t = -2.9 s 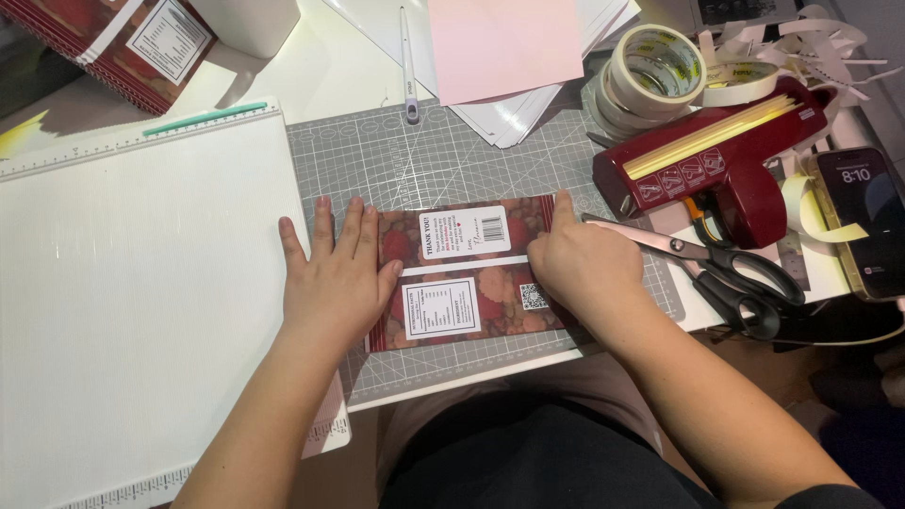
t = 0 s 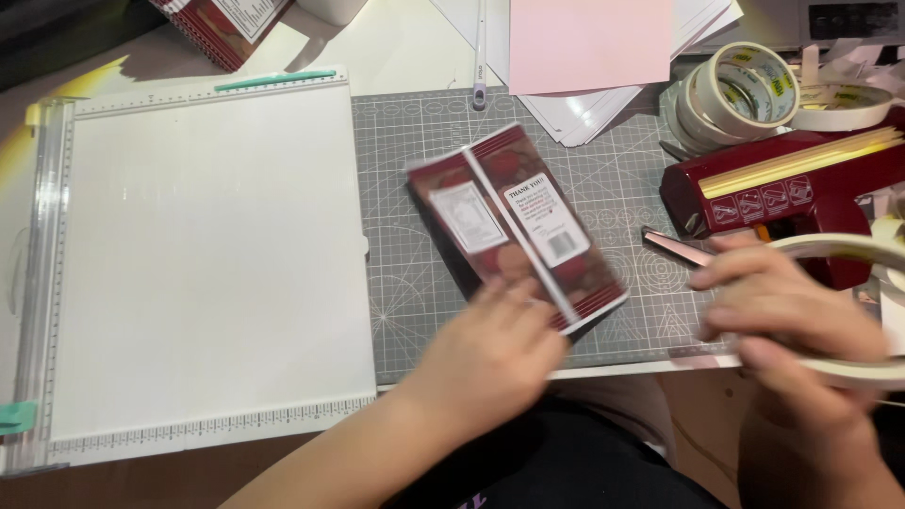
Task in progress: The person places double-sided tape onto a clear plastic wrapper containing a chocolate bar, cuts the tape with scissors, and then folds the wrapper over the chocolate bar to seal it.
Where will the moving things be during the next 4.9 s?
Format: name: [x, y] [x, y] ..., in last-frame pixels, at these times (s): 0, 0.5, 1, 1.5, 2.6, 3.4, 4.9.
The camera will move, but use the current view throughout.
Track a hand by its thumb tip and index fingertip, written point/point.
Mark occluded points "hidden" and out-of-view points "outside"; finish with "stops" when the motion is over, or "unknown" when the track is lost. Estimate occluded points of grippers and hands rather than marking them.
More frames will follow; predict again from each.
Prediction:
red printed paper wrapper: [515, 230] [514, 284] [511, 263] [521, 257] [495, 236] stops
thin white double-sided tape roll: [841, 308] [646, 327] [642, 304] [653, 306] [665, 314] [652, 314] [614, 290]
left hand: [548, 340]/[539, 345] [404, 299]/[400, 311] [495, 286]/[495, 223] [465, 191]/[461, 201] [599, 332]/[594, 297] [597, 342]/[583, 308] [638, 329]/[627, 301]
right hand: [748, 360]/[713, 330] [559, 327]/[548, 321] [555, 318]/[553, 295] [567, 312]/[567, 290] [752, 328]/[662, 248] [634, 352]/[581, 275] [647, 273]/[609, 283]

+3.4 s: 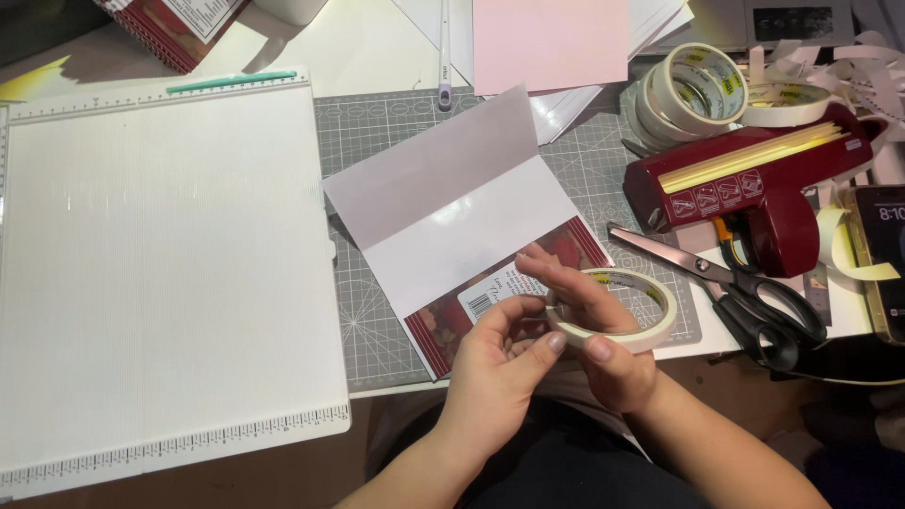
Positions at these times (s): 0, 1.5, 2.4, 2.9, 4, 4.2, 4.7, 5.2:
red printed paper wrapper: [464, 238] [464, 238] [464, 238] [464, 238] [446, 228] [446, 223] [447, 227] [457, 228]
thin white double-sided tape roll: [611, 308] [575, 286] [591, 286] [581, 286] [618, 223] [570, 210] [573, 210] [618, 295]
left hand: [560, 338]/[547, 304] [597, 323]/[585, 296] [567, 326]/[529, 279] [521, 321]/[524, 298] [572, 354]/[526, 279] [589, 345]/[531, 260] [506, 419]/[481, 351] [468, 349]/[422, 299]
right hand: [592, 347]/[541, 272] [608, 268]/[573, 279] [658, 269]/[631, 279] [585, 333]/[572, 310] [559, 256]/[575, 235] [526, 254]/[537, 233] [528, 253]/[539, 231] [545, 331]/[563, 253]

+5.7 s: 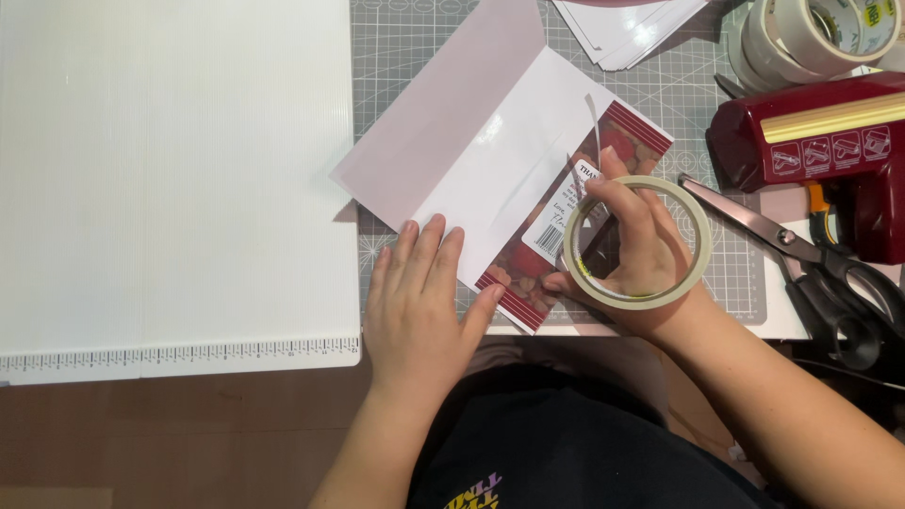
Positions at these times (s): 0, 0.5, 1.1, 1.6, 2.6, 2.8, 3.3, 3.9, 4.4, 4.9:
red printed paper wrapper: [506, 170] [506, 165] [509, 164] [498, 152] [492, 154] [488, 151] [485, 149] [486, 126] [480, 142] [480, 143]
thin white double-sided tape roll: [638, 242] [629, 247] [653, 228] [616, 226] [594, 215] [596, 214] [652, 193] [547, 206] [583, 155] [664, 103]
left hand: [498, 285]/[456, 234] [495, 282]/[456, 233] [501, 286]/[472, 234] [529, 307]/[529, 290] [468, 266]/[417, 221] [465, 266]/[465, 240] [464, 271]/[468, 248] [468, 275]/[459, 258] [472, 268]/[470, 249] [468, 271]/[469, 251]
right hand: [549, 287]/[596, 185] [540, 306]/[587, 188] [563, 279]/[604, 170] [533, 264]/[567, 174] [508, 255]/[558, 159] [509, 263]/[558, 158] [557, 242]/[609, 142] [471, 269]/[487, 152] [518, 244]/[515, 125] [567, 177]/[605, 59]

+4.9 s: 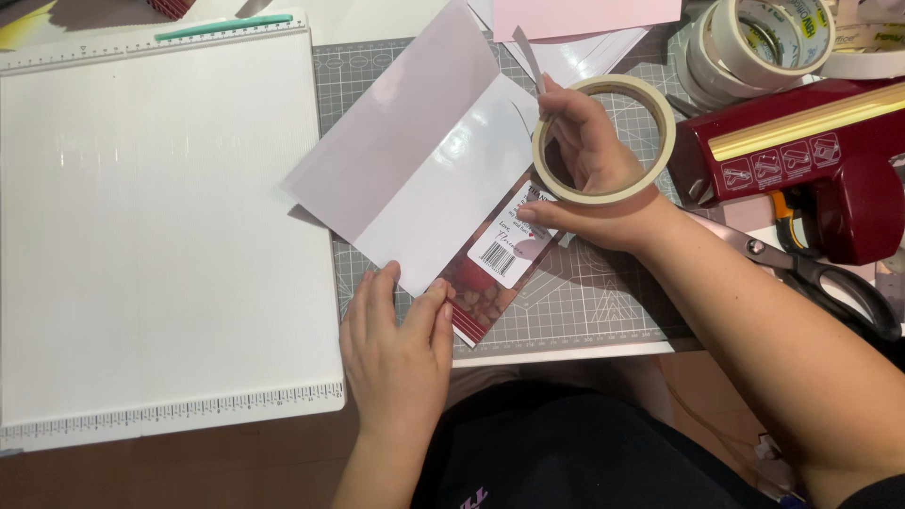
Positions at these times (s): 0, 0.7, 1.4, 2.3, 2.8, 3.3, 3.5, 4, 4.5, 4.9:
red printed paper wrapper: [445, 184] [446, 184] [453, 184] [445, 179] [454, 171] stops
thin white double-sided tape roll: [602, 140] [589, 153] [589, 153] [599, 120] [715, 68] outside outside outside outside outside
left hand: [443, 307]/[441, 288] [527, 317]/[536, 272] [461, 396]/[476, 347] [518, 298]/[516, 242] [528, 285]/[517, 242] [531, 217]/[545, 186] [544, 193]/[551, 185] [576, 146]/[561, 148] [612, 153]/[567, 142] [636, 155]/[570, 136]
right hand: [524, 213]/[542, 105] [528, 210]/[531, 120] [525, 216]/[531, 121] [578, 219]/[557, 77] [648, 111]/[672, 16] [875, 142]/outside [871, 191]/outside outside [893, 264]/outside [891, 289]/outside

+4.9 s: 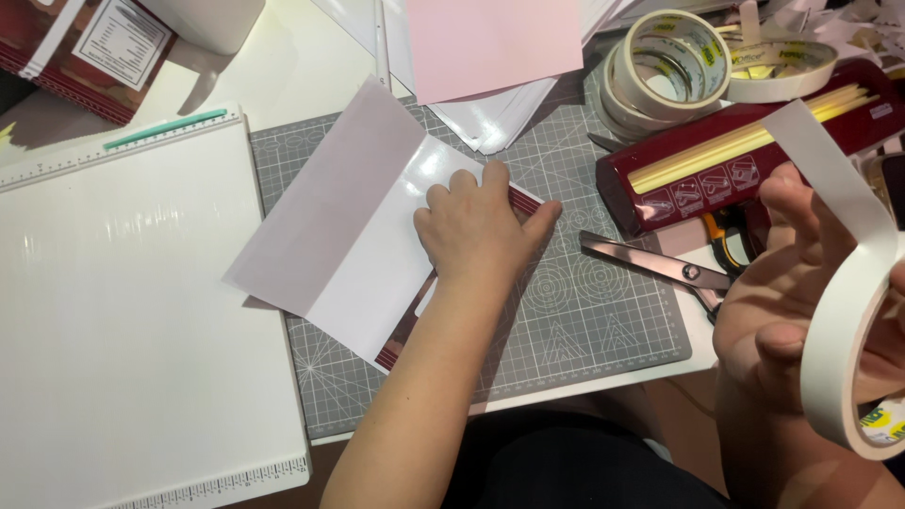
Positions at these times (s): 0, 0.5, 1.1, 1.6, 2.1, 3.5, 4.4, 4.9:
thin white double-sided tape roll: [863, 346] outside outside [605, 236] [591, 238] [602, 249] [495, 281] [499, 292]
left hand: [558, 200]/[498, 186] [536, 220]/[495, 202] [533, 224]/[494, 203] [527, 246]/[492, 209] [512, 266]/[477, 198] [485, 417]/[438, 349] [476, 425]/[439, 370] [457, 415]/[434, 369]
right hand: [778, 332]/[889, 266] [806, 358]/outside [855, 369]/outside [537, 234]/[563, 188] [516, 244]/[538, 197] [513, 244]/[555, 211] [424, 309]/[420, 283] [431, 318]/[435, 296]

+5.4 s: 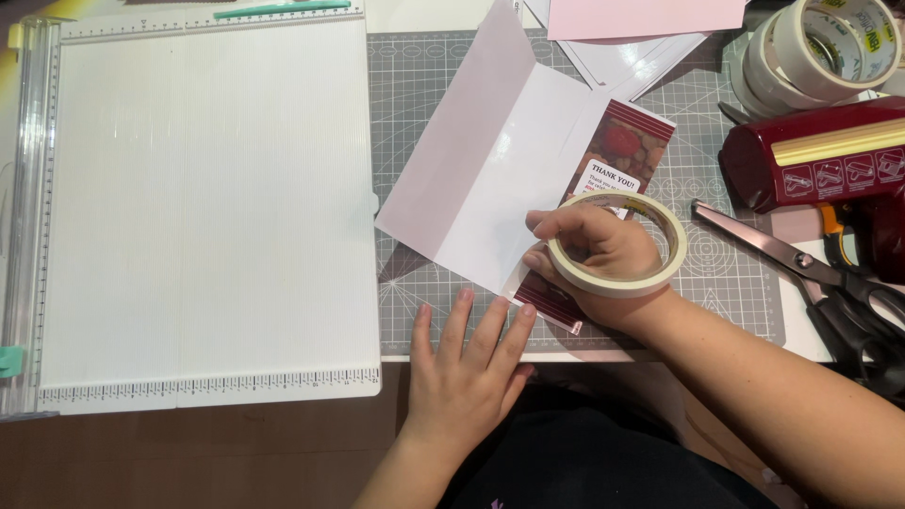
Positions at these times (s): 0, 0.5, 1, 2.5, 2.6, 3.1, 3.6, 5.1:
red printed paper wrapper: [523, 173] [523, 172] [530, 174] [524, 191] [520, 187] [518, 183] [517, 182] [525, 181]
thin white double-sided tape roll: [615, 243] [615, 243] [614, 245] [615, 153] [616, 156] [612, 161] stops
left hand: [531, 359]/[528, 308] [533, 360]/[530, 308] [534, 358]/[530, 308] [526, 352]/[531, 308] [525, 351]/[531, 308] [528, 353]/[531, 309] [566, 361]/[526, 297] [566, 328]/[558, 356]
right hand: [532, 256]/[543, 237] [532, 256]/[543, 235] [531, 257]/[542, 237] [544, 215]/[548, 186] [542, 215]/[551, 185] [538, 215]/[551, 181] [538, 212]/[548, 181] [537, 220]/[541, 191]

